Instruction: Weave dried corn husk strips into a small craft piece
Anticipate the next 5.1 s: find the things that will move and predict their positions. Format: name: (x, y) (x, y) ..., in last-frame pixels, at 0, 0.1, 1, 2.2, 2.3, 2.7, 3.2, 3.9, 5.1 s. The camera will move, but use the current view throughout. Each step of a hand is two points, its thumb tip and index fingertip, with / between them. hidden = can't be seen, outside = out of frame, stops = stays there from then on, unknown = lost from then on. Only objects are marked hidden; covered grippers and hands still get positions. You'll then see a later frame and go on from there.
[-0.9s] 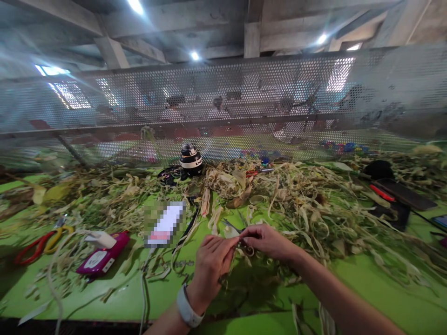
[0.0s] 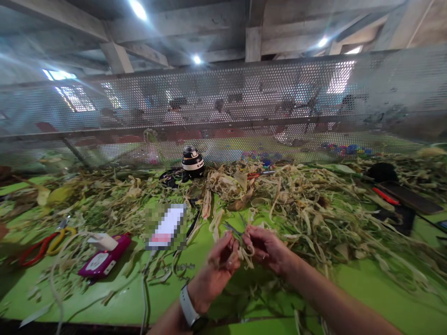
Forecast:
woven corn husk piece: (242, 250) (243, 250) (237, 254) (240, 258) (243, 260) (244, 259) (245, 255) (237, 239) (236, 239)
left hand: (233, 236)/(231, 244) (234, 236)/(231, 249) (237, 247)/(230, 261) (236, 249)/(236, 255) (236, 249)/(237, 255) (234, 250)/(236, 252) (233, 251)/(242, 249) (229, 254)/(236, 245) (226, 257)/(233, 261)
right hand: (248, 230)/(251, 236) (247, 233)/(251, 237) (241, 236)/(245, 244) (247, 262)/(246, 269) (247, 267)/(245, 272) (249, 267)/(246, 271) (249, 266)/(248, 270) (254, 229)/(267, 240) (252, 224)/(255, 239)

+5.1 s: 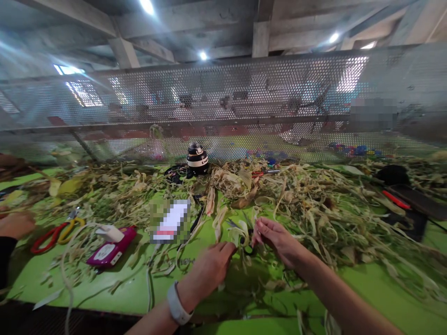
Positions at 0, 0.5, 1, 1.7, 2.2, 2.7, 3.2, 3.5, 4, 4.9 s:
black-handled scissors: (246, 237) (246, 237) (246, 237) (246, 237) (240, 235) (244, 234) (241, 229) (238, 224) (239, 222) (227, 231)
woven corn husk piece: (240, 237) (241, 235) (250, 247) (219, 203) (223, 205) (219, 202) (212, 201) (219, 205) (221, 206) (215, 200)
left hand: (229, 255)/(236, 258) (231, 250)/(232, 250) unknown
right hand: (257, 223)/(259, 238) (256, 220)/(261, 233) (260, 226)/(264, 237) (272, 206)/(273, 205) (252, 244)/(253, 235) (261, 243)/(261, 240) (245, 241)/(255, 235) (245, 238)/(253, 230) (248, 236)/(253, 227) (245, 236)/(250, 250)

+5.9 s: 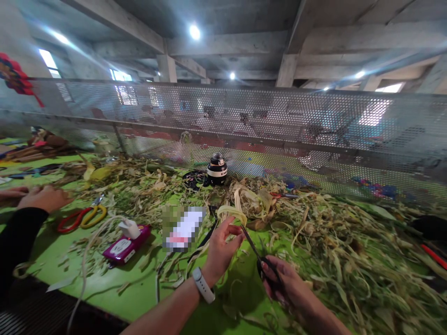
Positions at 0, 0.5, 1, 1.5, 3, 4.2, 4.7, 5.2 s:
black-handled scissors: (261, 259) (262, 258) (263, 257) (264, 258) (265, 258) (271, 263) (269, 267) (269, 267)
woven corn husk piece: (235, 218) (236, 217) (236, 218) (237, 220) (236, 222) (239, 241) (236, 249) (248, 235)
left hand: (243, 235)/(236, 217) (244, 235)/(237, 218) (243, 236)/(239, 220) (244, 236)/(243, 238) (243, 238)/(242, 240) (224, 228)/(225, 225) (226, 227)/(228, 223) (236, 228)/(231, 223)
right hand: (260, 262)/(263, 277) (266, 256)/(265, 277) (269, 255)/(266, 278) (269, 257)/(267, 278) (269, 258)/(272, 278) (283, 272)/(278, 272) (246, 257)/(250, 260) (265, 228)/(264, 232)

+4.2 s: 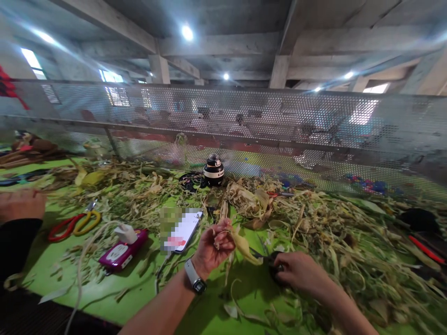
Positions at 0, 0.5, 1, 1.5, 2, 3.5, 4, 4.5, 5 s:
woven corn husk piece: (238, 241) (235, 249) (247, 234) (249, 233) (245, 241) (239, 237) (245, 236) (254, 238) (241, 234)
left hand: (223, 228)/(224, 225) (225, 228)/(227, 223) (235, 228)/(229, 223) (241, 229)/(248, 238) (242, 230)/(241, 232) (239, 227)/(237, 230) (240, 229)/(238, 231) (249, 238)/(246, 230) (248, 246)/(248, 243)
right hand: (282, 269)/(277, 269) (245, 256)/(249, 259) (263, 227)/(262, 231) (255, 244)/(251, 247) (255, 234)/(252, 239) (246, 252)/(245, 252) (249, 234)/(253, 235) (254, 236)/(258, 234) (262, 225)/(254, 217)

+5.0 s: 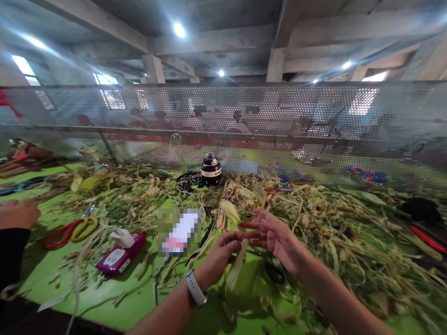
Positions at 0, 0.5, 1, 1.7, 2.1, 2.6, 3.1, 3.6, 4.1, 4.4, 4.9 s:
woven corn husk piece: (237, 233) (241, 238) (242, 240) (237, 233) (233, 233) (237, 234) (240, 238) (242, 239) (240, 239) (240, 242) (246, 239)
left hand: (245, 244)/(246, 242) (247, 242)/(245, 240) (240, 234)/(241, 235) (233, 224)/(235, 222) (233, 225)/(235, 221) (239, 235)/(243, 230) (239, 237)/(245, 231) (246, 237)/(248, 235) (246, 245)/(246, 244) (251, 253)/(248, 256) (247, 239)/(245, 245)
right hand: (257, 223)/(251, 215) (241, 241)/(251, 252) (244, 242)/(250, 247) (246, 243)/(246, 240) (240, 250)/(243, 258) (246, 235)/(248, 241) (246, 232)/(248, 238) (244, 233)/(247, 238) (248, 238)/(247, 231) (242, 242)/(238, 241) (255, 228)/(257, 228)

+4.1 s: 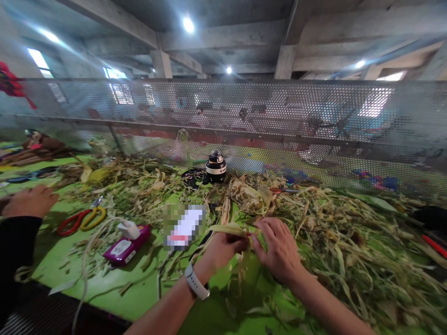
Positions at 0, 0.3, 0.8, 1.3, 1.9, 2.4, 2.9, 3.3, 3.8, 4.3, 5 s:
woven corn husk piece: (244, 237) (245, 241) (250, 238) (246, 244) (254, 240) (252, 241) (251, 238) stops
left hand: (250, 244)/(251, 243) (255, 252)/(253, 255) (252, 239)/(249, 244) (251, 241)/(249, 245) (247, 245)/(252, 248) (251, 249)/(249, 242) (253, 252)/(253, 236) (250, 248)/(249, 228) (250, 243)/(246, 230) (252, 247)/(248, 233) (248, 230)/(246, 236)
right hand: (253, 237)/(252, 230) (247, 241)/(242, 239) (260, 228)/(261, 227) (249, 251)/(243, 253) (252, 240)/(255, 248) (250, 239)/(252, 240) (251, 237)/(252, 239) (253, 234)/(255, 236) (250, 240)/(254, 239) (251, 236)/(253, 240) (252, 234)/(251, 238)

